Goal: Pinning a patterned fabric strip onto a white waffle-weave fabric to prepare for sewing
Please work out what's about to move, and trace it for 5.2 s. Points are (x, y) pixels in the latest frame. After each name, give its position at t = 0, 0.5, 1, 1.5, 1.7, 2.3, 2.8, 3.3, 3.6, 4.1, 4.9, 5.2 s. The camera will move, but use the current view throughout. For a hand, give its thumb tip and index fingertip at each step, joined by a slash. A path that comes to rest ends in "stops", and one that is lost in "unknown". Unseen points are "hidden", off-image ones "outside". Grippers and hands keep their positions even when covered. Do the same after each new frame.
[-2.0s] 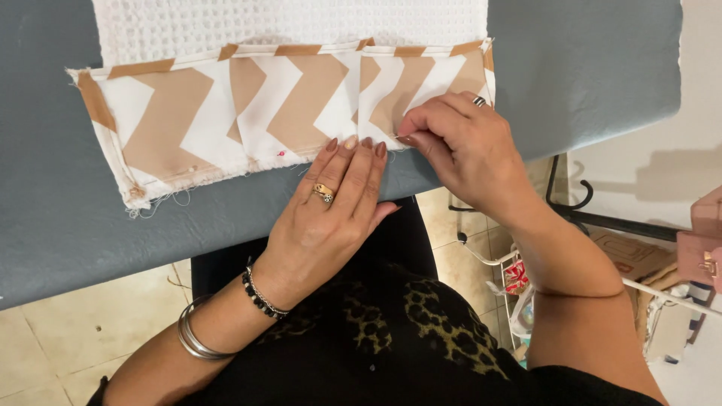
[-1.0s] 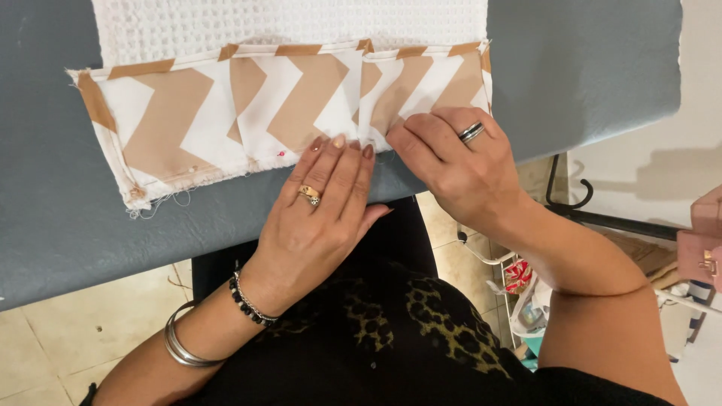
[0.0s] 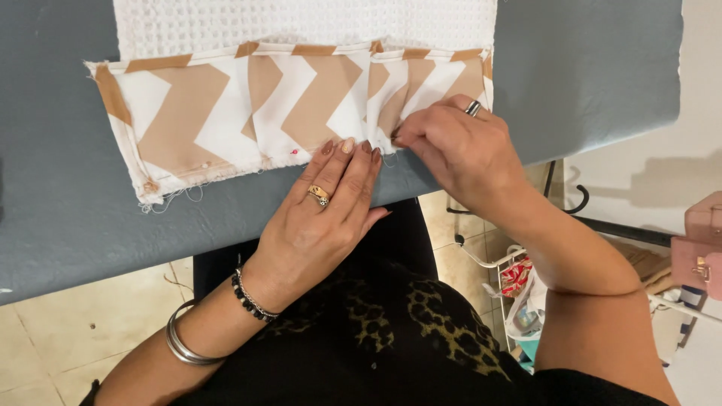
tan and white chevron fabric strip: (302, 109) (302, 109) (302, 109) (302, 109) (302, 109) (302, 109) (302, 109) (302, 109) (302, 109) (324, 97) (313, 98) (315, 99)
straight sewing pin: (390, 139) (407, 135) (403, 130) hidden hidden hidden hidden hidden hidden hidden hidden hidden
straight sewing pin: hidden hidden hidden hidden hidden hidden (138, 221) hidden hidden hidden (494, 98) (501, 101)
left hand: (392, 206)/(378, 155) (403, 210)/(393, 157) (407, 216)/(401, 140) (219, 268)/(192, 242) outside outside (180, 324)/(204, 324) (538, 201)/(543, 191) (502, 142)/(515, 115) (500, 101)/(509, 96) (479, 90)/(474, 86) (476, 94)/(471, 89)
right hand: (408, 124)/(409, 135) (420, 131)/(422, 124) (420, 133)/(416, 129) (547, 72)/(533, 68) (531, 76)/(518, 68) (553, 86)/(551, 88) (566, 157)/(565, 149) (560, 199)/(557, 190) (590, 119)/(565, 109) (516, 122)/(516, 110) (476, 107)/(499, 110) (503, 130)/(503, 119)

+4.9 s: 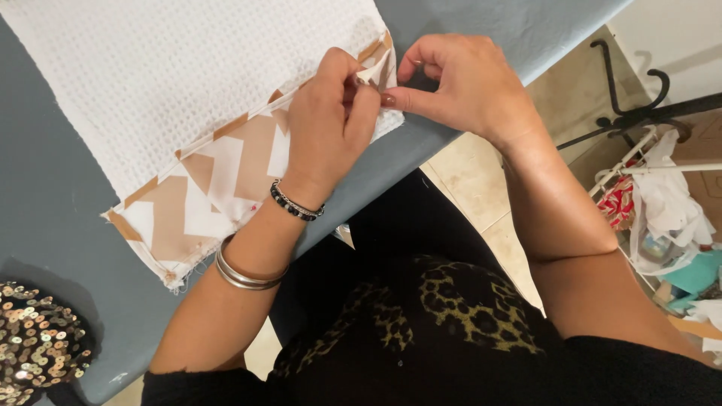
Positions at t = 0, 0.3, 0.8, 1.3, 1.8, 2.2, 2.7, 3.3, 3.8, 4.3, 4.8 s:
straight sewing pin: (378, 89) (388, 88) (383, 86) hidden hidden hidden hidden hidden hidden hidden (441, 102)
left hand: (360, 91)/(354, 90) (363, 94)/(355, 93) (364, 95)/(356, 93) (390, 110)/(390, 109) (373, 106)/(392, 116) (384, 104)/(400, 106) (395, 108)/(411, 101) (398, 121)/(402, 107) (402, 110)/(413, 103) (393, 115)/(411, 110) (415, 153)/(410, 107)
right hand: (382, 99)/(409, 87) (423, 102)/(421, 91) (408, 92)/(421, 96) (430, 92)/(431, 99) (437, 92)/(436, 100) (434, 95)/(429, 84) (432, 88)/(415, 91) (425, 93)/(416, 90) (421, 96)/(419, 88) (465, 74)/(437, 59) (443, 89)/(434, 92)

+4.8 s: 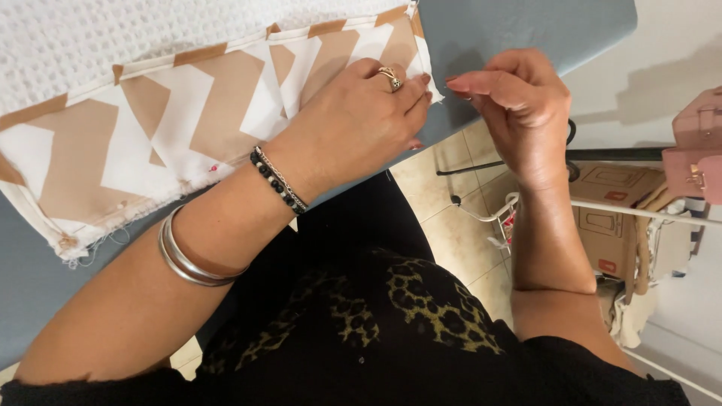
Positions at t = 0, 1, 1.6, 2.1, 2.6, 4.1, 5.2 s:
straight sewing pin: (459, 96) (435, 100) (433, 101) (437, 97) (433, 97) stops
left hand: (414, 143)/(423, 92) (411, 161)/(424, 96) (409, 161)/(423, 98) (411, 157)/(413, 104) (410, 156)/(406, 106) (409, 143)/(378, 124) (403, 127)/(368, 139)
right hand: (463, 82)/(457, 83) (482, 70)/(448, 88) (454, 78)/(441, 88) (448, 78)/(443, 86) (442, 85)/(442, 89) (437, 85)/(436, 92) (447, 77)/(441, 85)

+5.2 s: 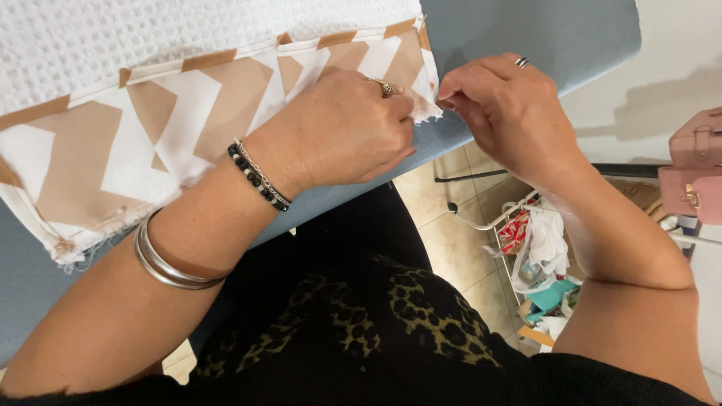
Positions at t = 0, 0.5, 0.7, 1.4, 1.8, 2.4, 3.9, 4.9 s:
tan and white chevron fabric strip: (229, 121) (229, 120) (228, 120) (230, 118) (236, 119) (236, 119) (277, 159) (309, 181)
left hand: (408, 136)/(372, 146) (402, 135)/(372, 142) (403, 134)/(372, 142) (408, 153)/(389, 128) (408, 139)/(408, 97) (409, 145)/(401, 120) (177, 235)/(225, 231) (230, 280)/(242, 270)
right hand: (454, 88)/(448, 96) (444, 99)/(443, 104) (437, 102)/(435, 105) (438, 99)/(443, 105) (428, 124)/(445, 91) (436, 113)/(432, 107) (407, 137)/(412, 151) (398, 175)/(386, 191)

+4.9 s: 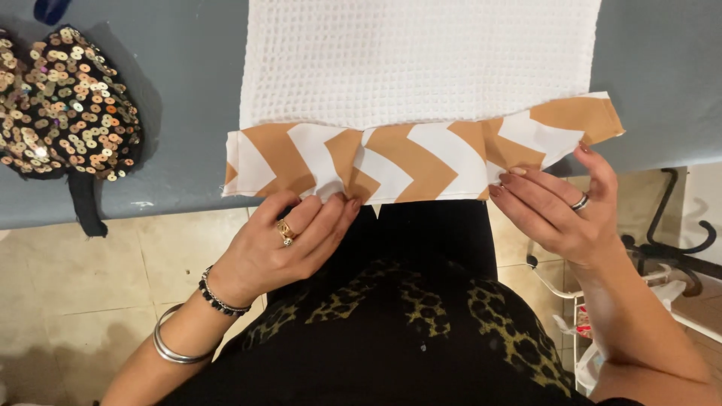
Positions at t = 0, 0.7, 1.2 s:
tan and white chevron fabric strip: (420, 161) (404, 153) (404, 92)
right hand: (509, 175)/(493, 185) (512, 176)/(511, 183) outside

